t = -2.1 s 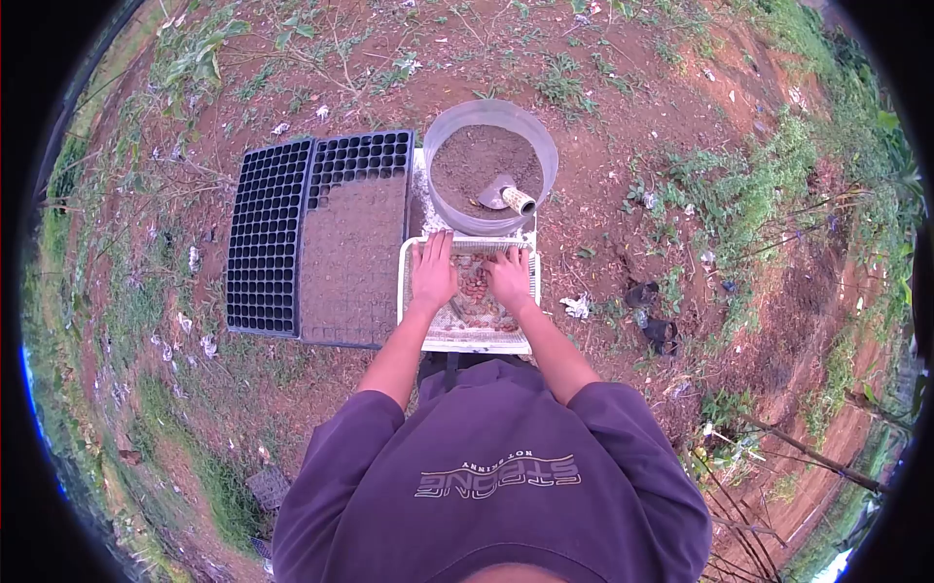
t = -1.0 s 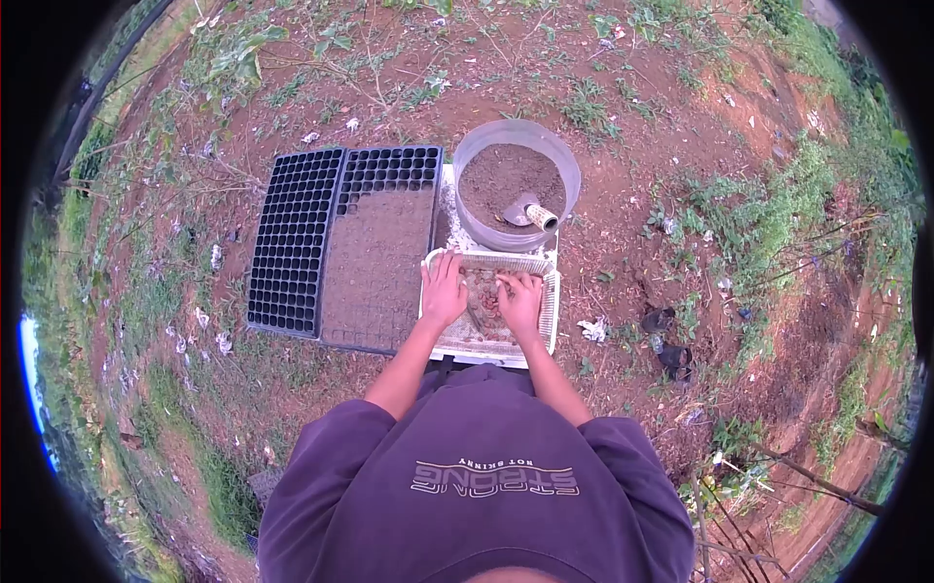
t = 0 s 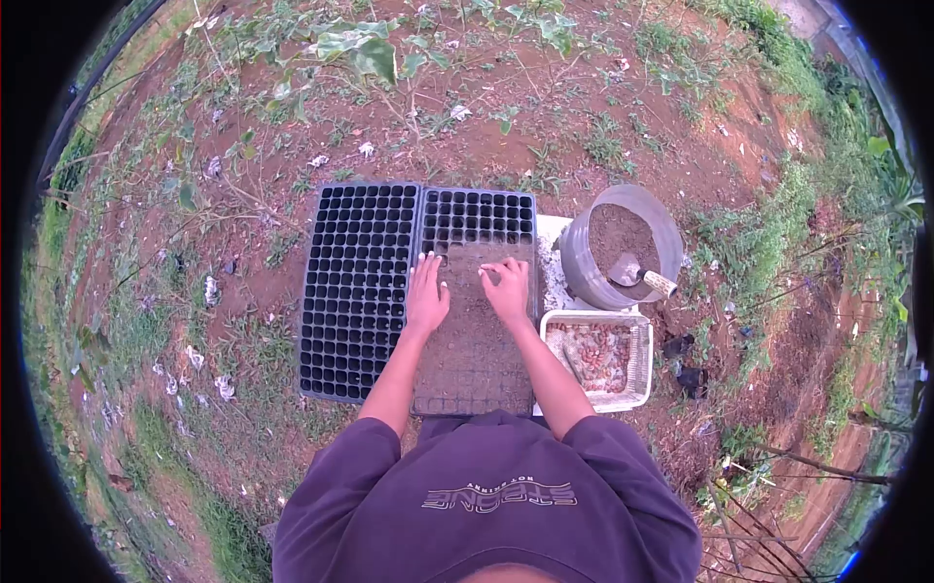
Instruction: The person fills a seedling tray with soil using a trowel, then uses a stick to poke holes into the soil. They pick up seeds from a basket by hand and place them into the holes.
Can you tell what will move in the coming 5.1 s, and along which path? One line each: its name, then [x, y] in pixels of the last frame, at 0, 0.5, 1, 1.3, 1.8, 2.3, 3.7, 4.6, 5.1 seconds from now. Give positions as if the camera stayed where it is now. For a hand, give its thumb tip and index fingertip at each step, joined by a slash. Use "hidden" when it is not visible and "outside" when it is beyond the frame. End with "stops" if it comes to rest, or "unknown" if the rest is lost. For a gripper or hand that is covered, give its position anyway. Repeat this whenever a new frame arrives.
thin wooden stick: [572, 364] [572, 364] [572, 364] [572, 364] [572, 364] [572, 364] [565, 360] [531, 321] [474, 281]
left hand: [442, 286]/[436, 257] [439, 264]/[429, 239] [439, 258]/[431, 240] [437, 260]/[432, 240] [438, 262]/[430, 239] [451, 287]/[441, 259] [543, 350]/[540, 320] [475, 329]/[468, 306] [435, 287]/[430, 264]
right hand: [482, 274]/[484, 267] [462, 250]/[465, 245] [465, 259]/[459, 246] [466, 260]/[461, 242] [466, 264]/[462, 244] [499, 290]/[495, 273] [568, 362]/[575, 358] [536, 329]/[539, 322] [481, 284]/[480, 278]

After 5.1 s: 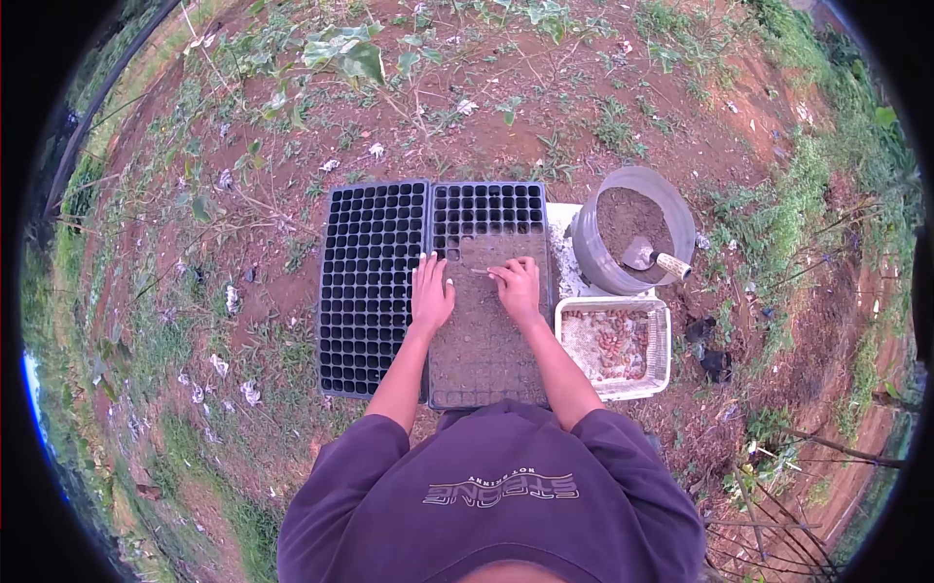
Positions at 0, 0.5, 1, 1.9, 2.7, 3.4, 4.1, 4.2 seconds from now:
thin wooden stick: [486, 273] [472, 252] [470, 241] [474, 241] [474, 237] [540, 294] [582, 342] [576, 346]
left hand: [448, 282]/[441, 259] [452, 256]/[447, 232] [449, 255]/[447, 231] [449, 255]/[447, 231] [449, 258]/[447, 233] [503, 312]/[504, 290] [563, 339]/[556, 307] [567, 336]/[561, 306]
right hand: [493, 275]/[492, 270] [485, 252]/[483, 250] [483, 237]/[479, 234] [487, 241]/[483, 237] [484, 239]/[483, 235] [543, 301]/[547, 294] [592, 338]/[597, 327] [600, 341]/[602, 329]

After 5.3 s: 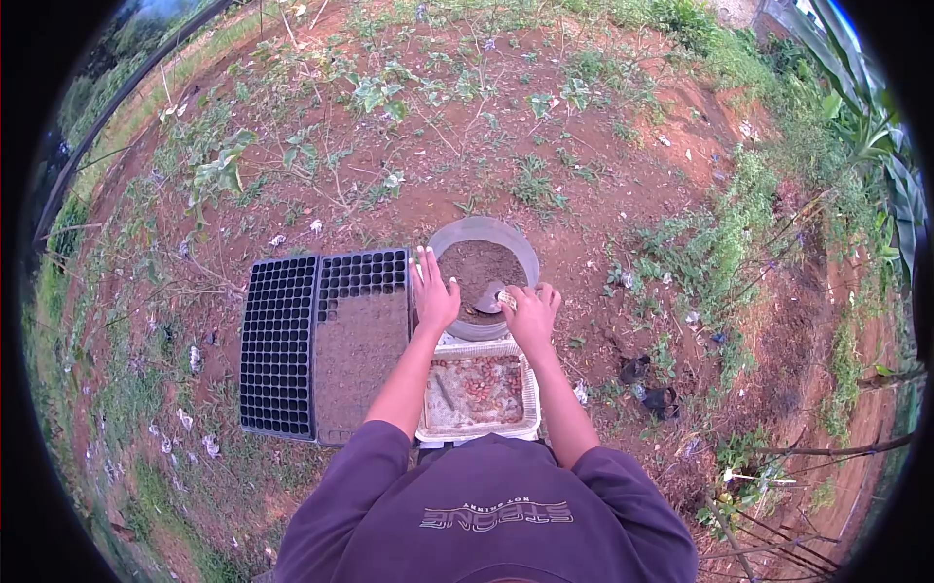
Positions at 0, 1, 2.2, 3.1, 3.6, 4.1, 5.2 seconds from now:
metal trowel with a pale patterned handle: [498, 299] [500, 292] [506, 290] [422, 314] [362, 330] [345, 320] [338, 319]
left hand: [452, 279]/[425, 249] [450, 285]/[434, 253] [450, 285]/[434, 254] [358, 343]/[344, 324] [325, 347]/[319, 328] [329, 338]/[322, 317] [326, 336]/[325, 318]
right hand: [503, 305]/[511, 290] [503, 291]/[514, 281] [514, 306]/[526, 294] [439, 330]/[449, 316] [368, 343]/[375, 331] [349, 332]/[352, 321] [342, 332]/[344, 321]

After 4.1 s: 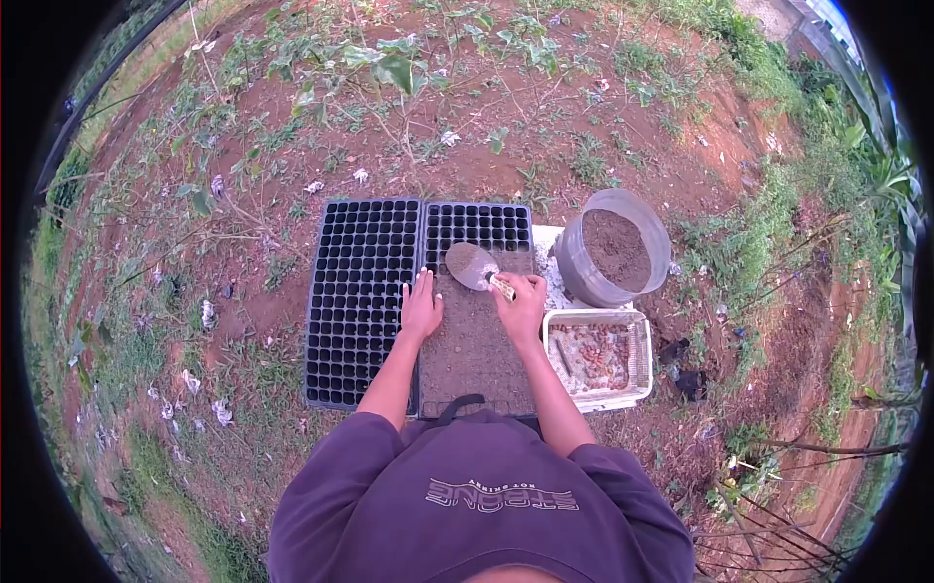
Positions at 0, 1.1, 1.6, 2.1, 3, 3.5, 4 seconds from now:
metal trowel with a pale patterned handle: [485, 275] [480, 274] [486, 273] [493, 292] [492, 281] [488, 281] [481, 279]
right hand: [494, 289]/[501, 277] [489, 289]/[495, 277] [494, 289]/[499, 277] [507, 304]/[514, 294] [502, 293]/[511, 284] [497, 296]/[506, 287] [489, 295]/[498, 288]

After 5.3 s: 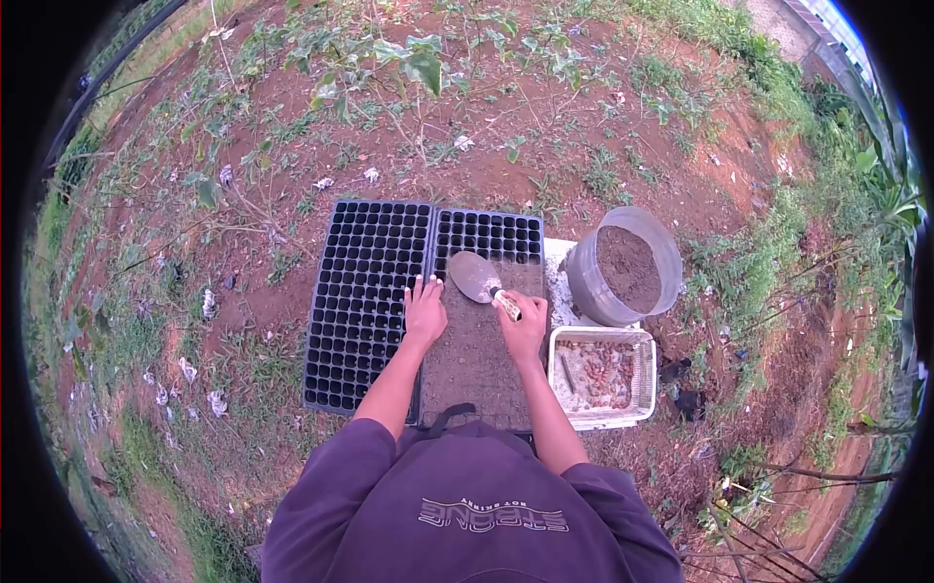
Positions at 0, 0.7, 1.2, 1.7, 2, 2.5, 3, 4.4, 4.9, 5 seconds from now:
metal trowel with a pale patterned handle: [489, 289] [510, 299] [599, 277] [676, 282] [678, 285] [659, 283] [648, 288] stops
left hand: [438, 303]/[439, 281] [443, 307]/[438, 283] [526, 280]/[522, 259] [614, 265]/[599, 235] [613, 264]/[598, 228] [609, 265]/[601, 229] [606, 267]/[600, 233] [555, 389]/[549, 356] unknown
right hand: [498, 305]/[508, 296] [521, 316]/[533, 308] [612, 300]/[625, 294] [686, 297]/[695, 294] [688, 293]/[698, 288] [666, 279]/[674, 270] [654, 291]/[661, 283] [589, 391]/[592, 378] [571, 397]/[573, 384] [570, 397]/[572, 384]

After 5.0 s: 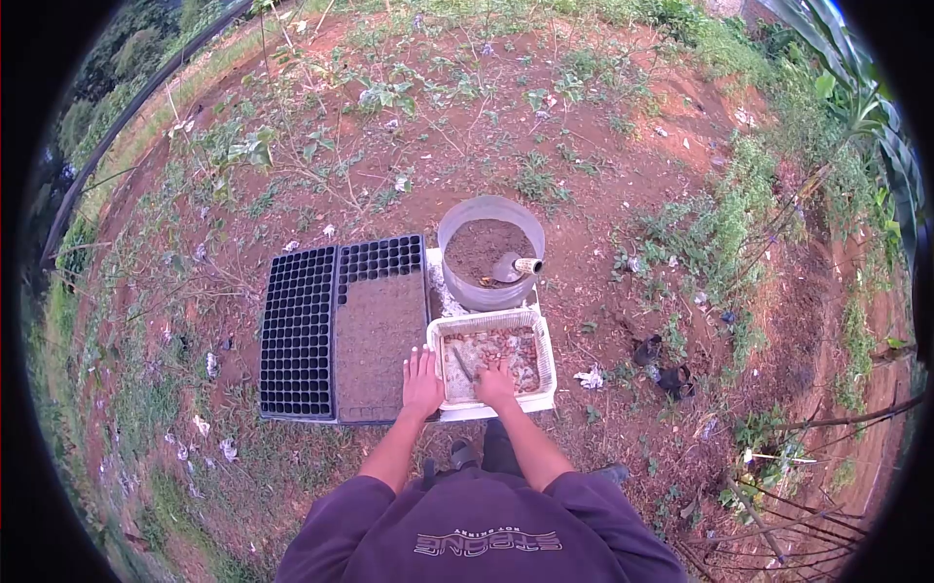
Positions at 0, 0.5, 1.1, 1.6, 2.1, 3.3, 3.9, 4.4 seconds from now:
thin wooden stick: [461, 363] [461, 363] [461, 366] [470, 365] [455, 364] [387, 301] [362, 288] [351, 293]
left hand: [436, 379]/[428, 349] [439, 377]/[430, 350] [440, 378]/[431, 350] [431, 381]/[422, 354] [407, 384]/[392, 363] [352, 341]/[340, 322] [341, 323]/[332, 307] [347, 319]/[340, 298]
right hand: [474, 386]/[477, 375] [471, 386]/[475, 377] [470, 381]/[480, 375] [468, 380]/[475, 379] [459, 376]/[464, 373] [404, 320]/[409, 316] [377, 302]/[384, 300] [367, 300]/[371, 297]

